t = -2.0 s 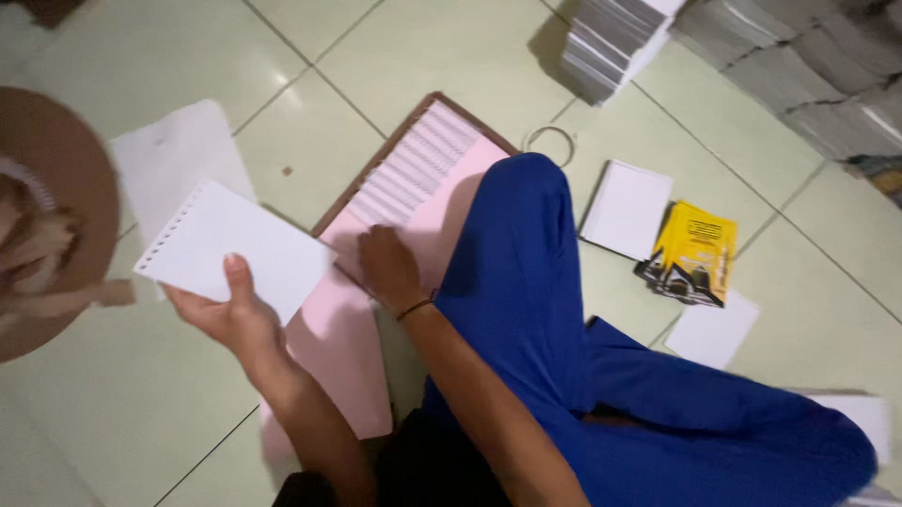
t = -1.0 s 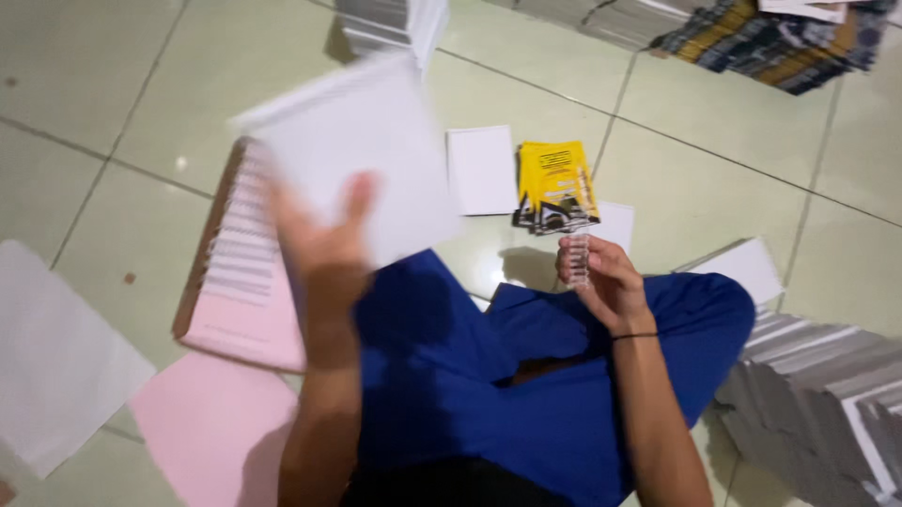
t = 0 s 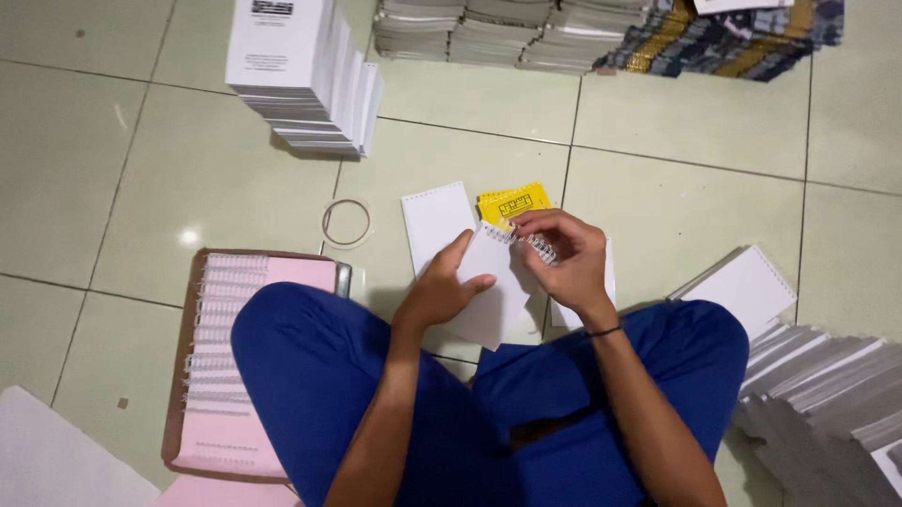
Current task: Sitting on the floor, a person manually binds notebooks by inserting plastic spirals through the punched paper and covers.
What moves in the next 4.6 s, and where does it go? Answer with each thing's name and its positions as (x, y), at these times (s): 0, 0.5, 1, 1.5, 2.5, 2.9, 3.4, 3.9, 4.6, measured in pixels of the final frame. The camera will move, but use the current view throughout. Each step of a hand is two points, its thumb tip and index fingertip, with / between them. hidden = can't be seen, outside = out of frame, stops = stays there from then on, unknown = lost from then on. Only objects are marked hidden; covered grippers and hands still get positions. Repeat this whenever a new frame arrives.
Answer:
blank white punched notebook: (486, 286) (500, 290) (505, 293) (501, 299) (492, 292) (488, 290) (491, 290) (516, 308) (512, 295)
left hand: (498, 274)/(470, 229) (510, 280)/(499, 260) (515, 285)/(508, 263) (514, 292)/(515, 267) (514, 283)/(483, 235) (507, 277)/(477, 232) (506, 277)/(479, 232) (526, 306)/(522, 259) (512, 297)/(519, 253)
right hand: (510, 244)/(520, 234) (524, 243)/(533, 231) (517, 256)/(526, 228) (518, 265)/(523, 244) (529, 261)/(533, 249) (539, 258)/(537, 257) (539, 266)/(541, 256) (535, 261)/(527, 262) (529, 265)/(527, 266)

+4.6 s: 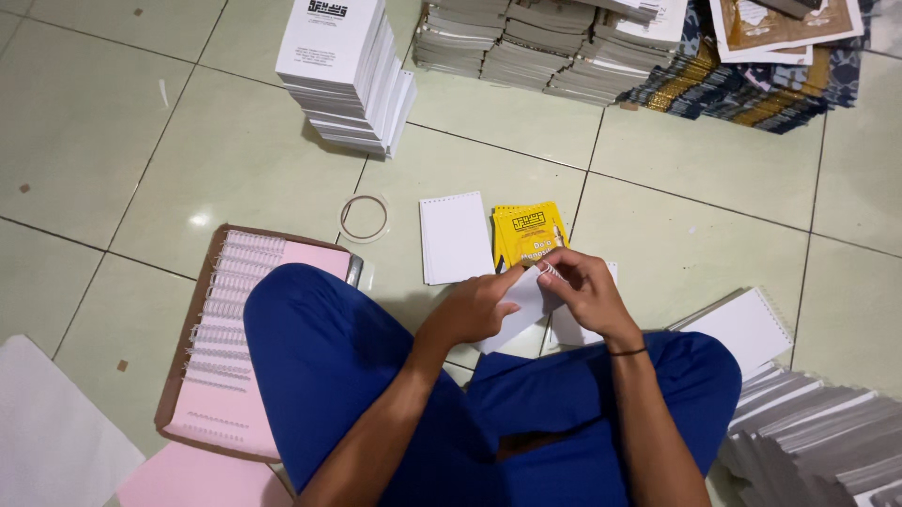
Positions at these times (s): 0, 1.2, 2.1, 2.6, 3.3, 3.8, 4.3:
blank white punched notebook: (517, 303) (533, 294) (544, 301) stops
white spiral binding coil: (547, 269) (571, 293) (570, 310) (571, 320) stops
left hand: (517, 305)/(529, 264) (522, 300)/(540, 279) (531, 297)/(560, 292) (522, 298)/(562, 301) stops
right hand: (538, 275)/(536, 276) (542, 299)/(556, 291) (561, 309)/(573, 303) (564, 314)/(572, 308) (561, 314)/(577, 312) (572, 302)/(581, 300) (576, 304)/(586, 306)

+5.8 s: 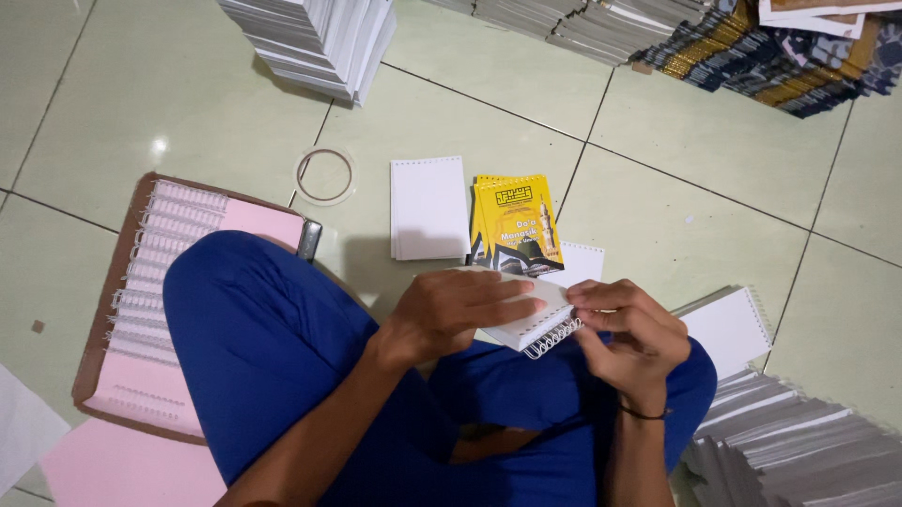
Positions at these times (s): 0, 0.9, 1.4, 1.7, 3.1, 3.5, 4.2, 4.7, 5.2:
blank white punched notebook: (521, 313) (527, 310) (530, 312) (525, 315) (529, 303) (521, 297) (500, 294) (493, 302) (487, 296)
white spiral binding coil: (554, 337) (556, 324) (557, 327) (552, 334) (553, 309) (536, 305) (507, 266) (507, 281) (504, 265)
left hand: (476, 293)/(548, 315) (476, 290)/(534, 307) (473, 293)/(537, 305) (474, 294)/(540, 311) (521, 303)/(548, 276) (520, 304)/(537, 275) (502, 281)/(501, 262) (488, 288)/(502, 269) (484, 280)/(491, 255)
right hand: (559, 318)/(578, 321) (577, 308)/(595, 303) (575, 305)/(594, 299) (567, 315)/(590, 307) (542, 314)/(557, 308) (532, 308)/(540, 314) (540, 262)/(532, 254) (529, 284)/(524, 269) (525, 274)/(527, 257)

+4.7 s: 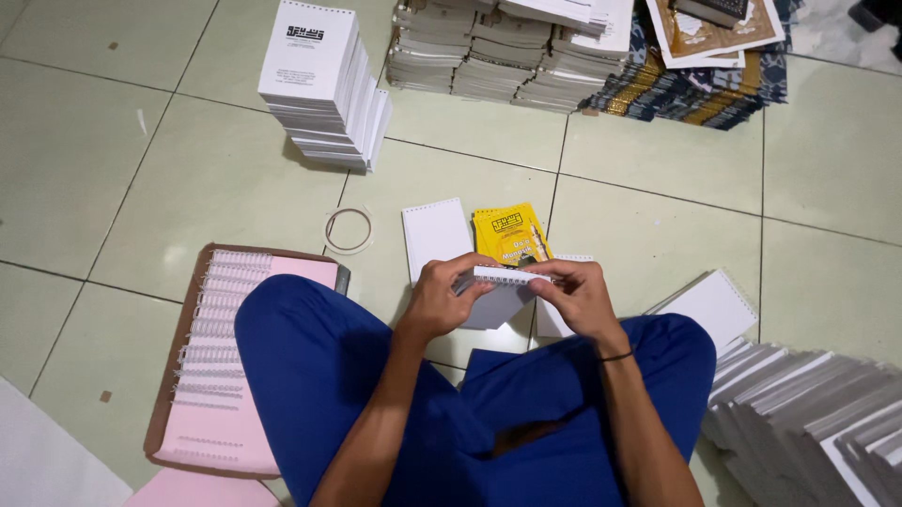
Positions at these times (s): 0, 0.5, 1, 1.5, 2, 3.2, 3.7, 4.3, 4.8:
blank white punched notebook: (499, 297) (494, 297) (498, 309) (497, 318) (491, 313) (527, 320) (534, 321) (533, 322) (543, 322)
white spiral binding coil: (507, 277) (503, 269) (501, 270) (499, 268) (494, 265) (525, 280) (536, 281) (536, 281) (557, 289)
left hand: (493, 285)/(501, 266) (488, 280)/(491, 258) (490, 269)/(491, 263) (481, 262)/(483, 270) (483, 254)/(480, 278) (529, 325)/(506, 280) (533, 326)/(520, 285) (550, 328)/(533, 285) (549, 331)/(529, 279)
right hand: (525, 278)/(519, 267) (521, 277)/(521, 263) (515, 270)/(516, 264) (506, 259)/(506, 262) (502, 253)/(502, 251) (529, 286)/(528, 277) (532, 286)/(537, 279) (533, 289)/(541, 280) (562, 307)/(567, 292)

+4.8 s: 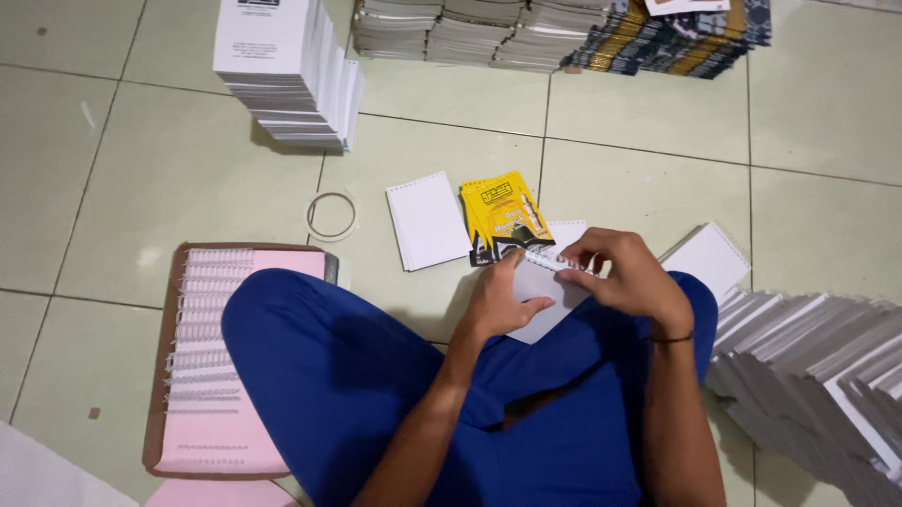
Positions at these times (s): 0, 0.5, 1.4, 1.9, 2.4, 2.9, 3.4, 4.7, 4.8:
blank white punched notebook: (544, 294) (541, 295) (723, 308) (707, 260) (719, 268) stops
white spiral binding coil: (555, 259) (560, 261) (798, 270) (756, 237) (755, 254) (737, 246) stops
punched page block with black logo: (261, 27) (261, 27) (261, 27) (261, 27) (261, 27) (261, 27) (261, 27) (303, 24) (305, 22)
left hand: (550, 303)/(525, 251) (546, 301)/(520, 253) (708, 314)/(699, 267) (673, 265)/(686, 234) (688, 265)/(677, 259) (663, 274)/(667, 250) (377, 176)/(353, 145) (207, 129)/(197, 134) (216, 127)/(204, 128)
right hand: (562, 278)/(566, 262) (577, 286)/(588, 273) (716, 344)/(767, 333) (671, 273)/(697, 276) (669, 284)/(693, 289) (720, 282)/(725, 276) (471, 186)/(466, 151) (339, 62)/(282, 42) (334, 55)/(285, 41)

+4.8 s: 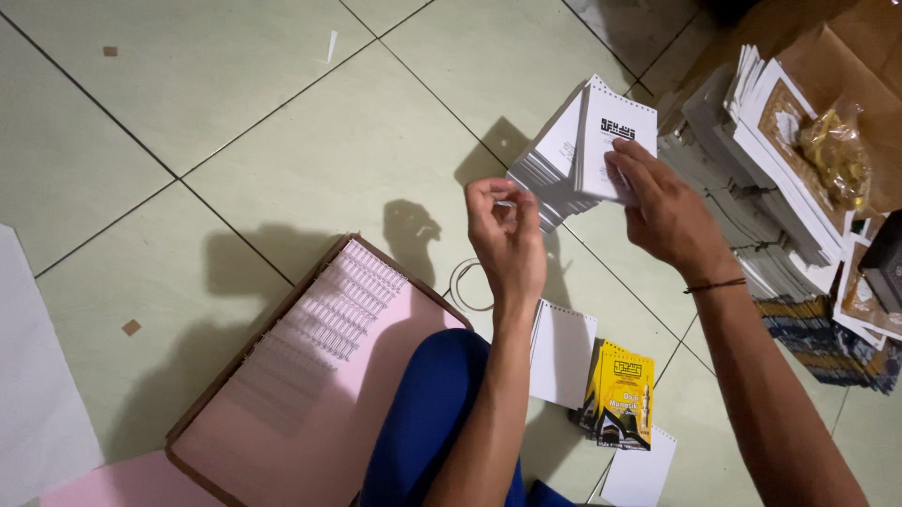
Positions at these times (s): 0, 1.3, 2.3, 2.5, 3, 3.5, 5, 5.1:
punched page block with black logo: (616, 145) (650, 410) (607, 321) (619, 322) (629, 327) (627, 342) (602, 273) (603, 273)
yellow printed cover: (624, 399) (624, 399) (624, 399) (621, 394) (627, 397) (725, 426) (602, 282) (602, 283)
left hand: (524, 198)/(510, 189) (649, 422)/(654, 396) (620, 348)/(590, 303) (630, 346)/(617, 320) (638, 350)/(626, 326) (634, 364)/(620, 337) (609, 297)/(562, 256) (609, 297)/(564, 257)
right hand: (629, 193)/(606, 158) (635, 427)/(657, 412) (629, 412)/(653, 408) (620, 411)/(645, 406) (629, 407)/(635, 423) (725, 425)/(709, 429) (570, 378)/(588, 375) (572, 377)/(588, 375)

